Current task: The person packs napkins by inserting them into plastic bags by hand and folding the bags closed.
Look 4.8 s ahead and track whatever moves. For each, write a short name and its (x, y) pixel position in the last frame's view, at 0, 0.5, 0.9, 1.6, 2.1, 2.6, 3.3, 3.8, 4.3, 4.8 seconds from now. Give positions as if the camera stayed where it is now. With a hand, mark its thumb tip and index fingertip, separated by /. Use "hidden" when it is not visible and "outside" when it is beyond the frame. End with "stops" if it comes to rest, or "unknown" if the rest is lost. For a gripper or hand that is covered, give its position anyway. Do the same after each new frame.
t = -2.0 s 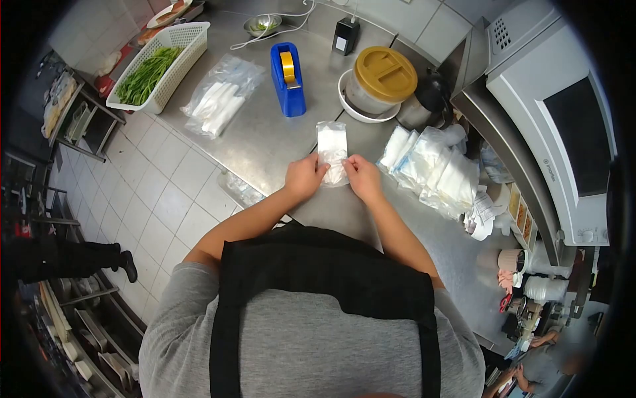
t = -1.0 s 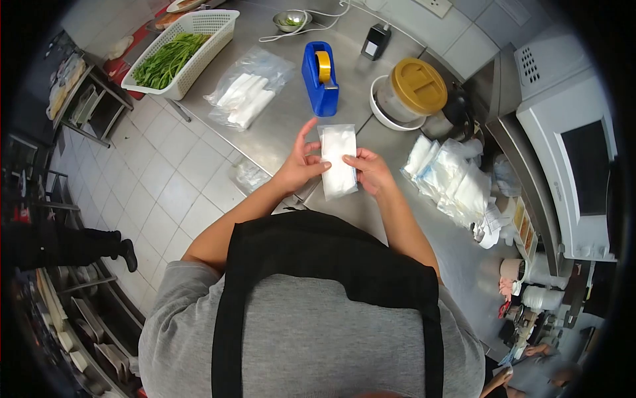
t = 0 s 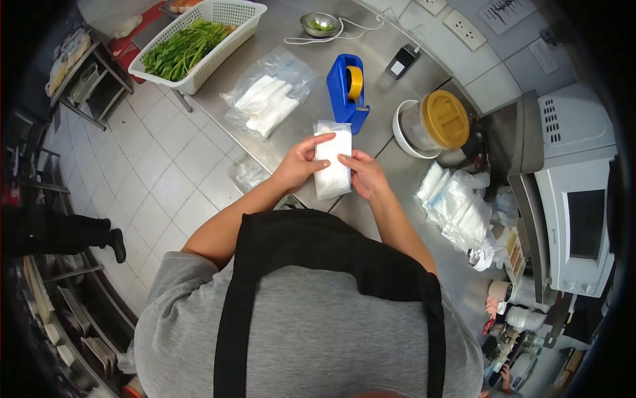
clear plastic bag of white napkins: (332, 160) (315, 135) (317, 135) (347, 149) (440, 214) (452, 223) (458, 216) (459, 204) (456, 194) hidden
left hand: (328, 165)/(332, 134) (310, 141)/(308, 107) (311, 141)/(306, 105) (341, 153)/(344, 112) (436, 223)/(453, 191) (446, 227)/(460, 195) (423, 213)/(430, 174) (378, 177)/(367, 135) (276, 105)/(267, 88) (235, 95)/(228, 93)
right hand: (342, 152)/(341, 154) (360, 95)/(359, 104) (368, 121)/(364, 126) (395, 167)/(399, 166) (435, 227)/(453, 231) (459, 246)/(463, 240) (458, 225)/(468, 221) (472, 197)/(481, 192) (464, 183)/(475, 180) (437, 219)/(447, 211)

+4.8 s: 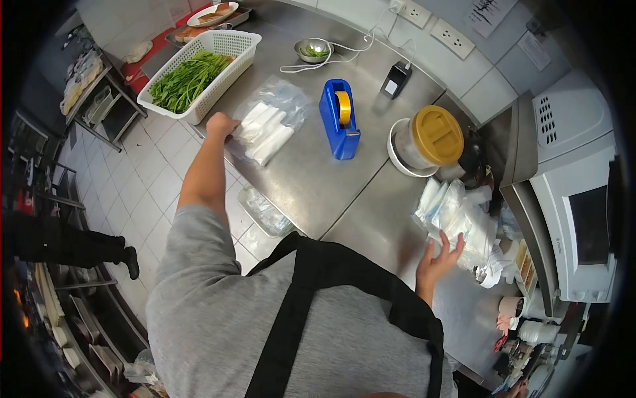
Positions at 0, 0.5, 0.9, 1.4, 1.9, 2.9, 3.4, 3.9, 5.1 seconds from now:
clear plastic bag of white napkins: (256, 119) (308, 170) (362, 215) (375, 212) (365, 220) (368, 213) (366, 211) (365, 210) (384, 217)
left hand: (236, 124)/(229, 122) (350, 192)/(352, 165) (330, 193)/(326, 177) (326, 210)/(329, 208) (310, 221)/(314, 222) (322, 209)/(324, 208) (321, 191)/(317, 188) (316, 183)/(315, 170) (364, 239)/(370, 235)
right hand: (433, 239)/(443, 230) (356, 205)/(367, 184) (404, 219)/(403, 216) (417, 242)/(417, 239) (405, 217)/(410, 212) (390, 244)/(394, 235) (398, 216)/(400, 221) (397, 216)/(401, 221) (376, 249)/(378, 238)

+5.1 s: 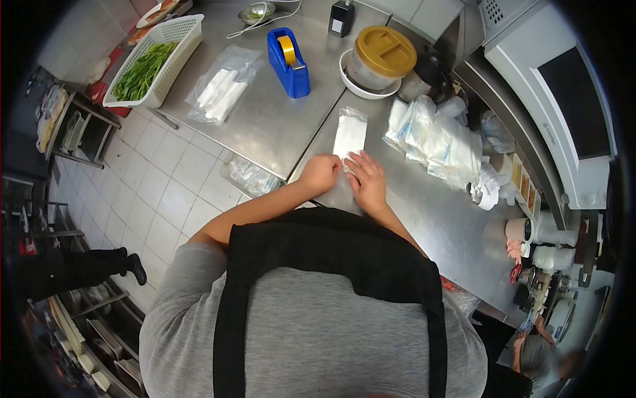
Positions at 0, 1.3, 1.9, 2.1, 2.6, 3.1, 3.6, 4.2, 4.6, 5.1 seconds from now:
clear plastic bag of white napkins: (349, 139) (347, 152) (343, 150) (343, 145) (343, 145) (343, 144) (342, 142) (340, 135) (329, 129) (286, 114)
left hand: (334, 166)/(339, 161) (324, 173)/(334, 171) (320, 191)/(331, 179) (323, 191)/(330, 175) (337, 173)/(335, 153) (336, 177)/(331, 166) (334, 154)/(327, 152) (328, 152)/(309, 125) (328, 138)/(304, 100) (286, 128)/(287, 104)
right hand: (350, 174)/(348, 161) (371, 190)/(358, 181) (355, 189)/(352, 184) (357, 176)/(358, 173) (348, 164)/(352, 163) (348, 164)/(351, 164) (348, 150)/(358, 154) (347, 138)/(354, 138) (342, 129)/(345, 130) (301, 107)/(305, 107)

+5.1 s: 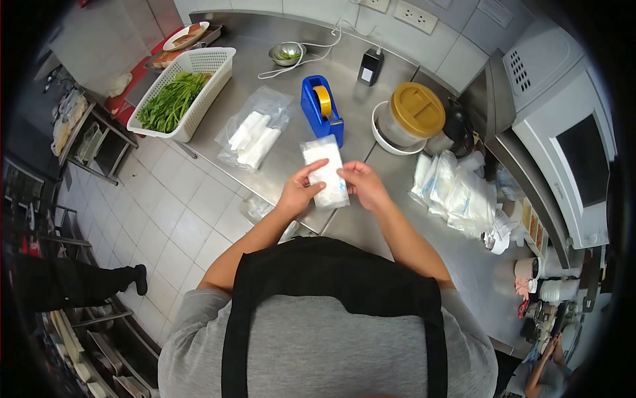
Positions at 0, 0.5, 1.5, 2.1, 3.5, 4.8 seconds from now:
clear plastic bag of white napkins: (325, 172) (284, 151) (302, 160) (372, 185) (453, 184) hidden
clear plastic bag of white napkins: hidden hidden hidden hidden (279, 138) (254, 134)
left hand: (325, 187)/(327, 162) (285, 161)/(278, 134) (300, 167)/(299, 140) (365, 195)/(377, 172) (335, 203)/(328, 167) (253, 134)/(248, 126)
right hand: (340, 166)/(343, 166) (331, 112)/(334, 119) (357, 163)/(363, 162) (385, 196)/(403, 195) (453, 175)/(471, 165) (354, 196)/(356, 176)

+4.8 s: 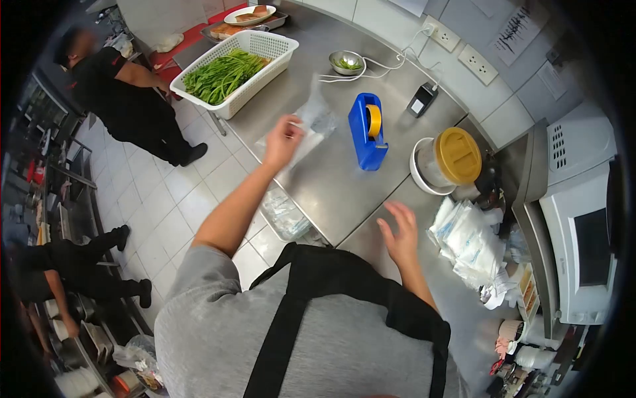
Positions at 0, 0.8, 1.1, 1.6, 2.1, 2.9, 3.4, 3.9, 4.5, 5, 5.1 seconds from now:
clear plastic bag of white napkins: (302, 134) (380, 237) (387, 224) (385, 225) (394, 230) (392, 231) (398, 227) (404, 217) (383, 225) stops
left hand: (299, 133)/(297, 124) (348, 179)/(348, 180) (366, 180)/(362, 182) (362, 176)/(356, 178) (353, 175)/(352, 179) (332, 222)/(334, 220) (342, 205)/(343, 202) (350, 183)/(349, 178) (331, 208)/(328, 209) (339, 195)/(336, 190) (352, 197)/(353, 189)
right hand: (381, 222)/(389, 204) (423, 224)/(407, 218) (408, 237)/(424, 214) (414, 224)/(414, 220) (430, 226)/(424, 226) (412, 259)/(411, 254) (422, 243)/(422, 240) (436, 229)/(434, 227) (407, 241)/(407, 240) (409, 220)/(412, 227) (408, 220)/(412, 227)

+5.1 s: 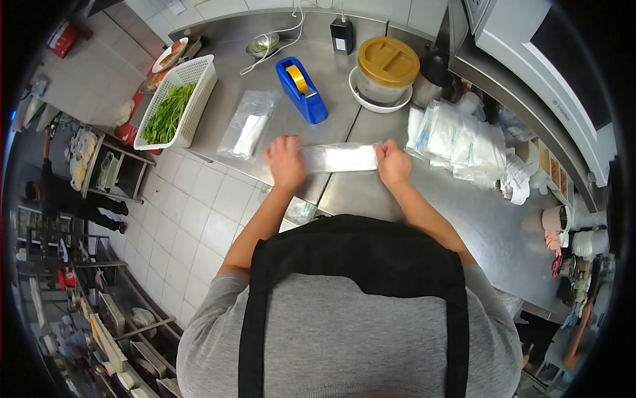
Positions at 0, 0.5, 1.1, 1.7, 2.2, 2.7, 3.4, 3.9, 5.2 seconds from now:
clear plastic bag of white napkins: (343, 157) (356, 155) (369, 164) (369, 165) (367, 153) (370, 149) (364, 147) (341, 145) (266, 125)
left hand: (305, 152)/(301, 144) (344, 170)/(341, 166) (359, 189)/(365, 183) (354, 199)/(365, 190) (365, 185)/(362, 180) (365, 164)/(359, 169) (356, 157)/(342, 135) (336, 156)/(307, 131) (262, 134)/(259, 114)
right hand: (376, 147)/(384, 152) (390, 154)/(394, 146) (384, 195)/(378, 187) (392, 196)/(388, 191) (387, 183)/(389, 176) (379, 157)/(388, 161) (371, 153)/(378, 149) (352, 149)/(357, 141) (309, 92)/(312, 99)

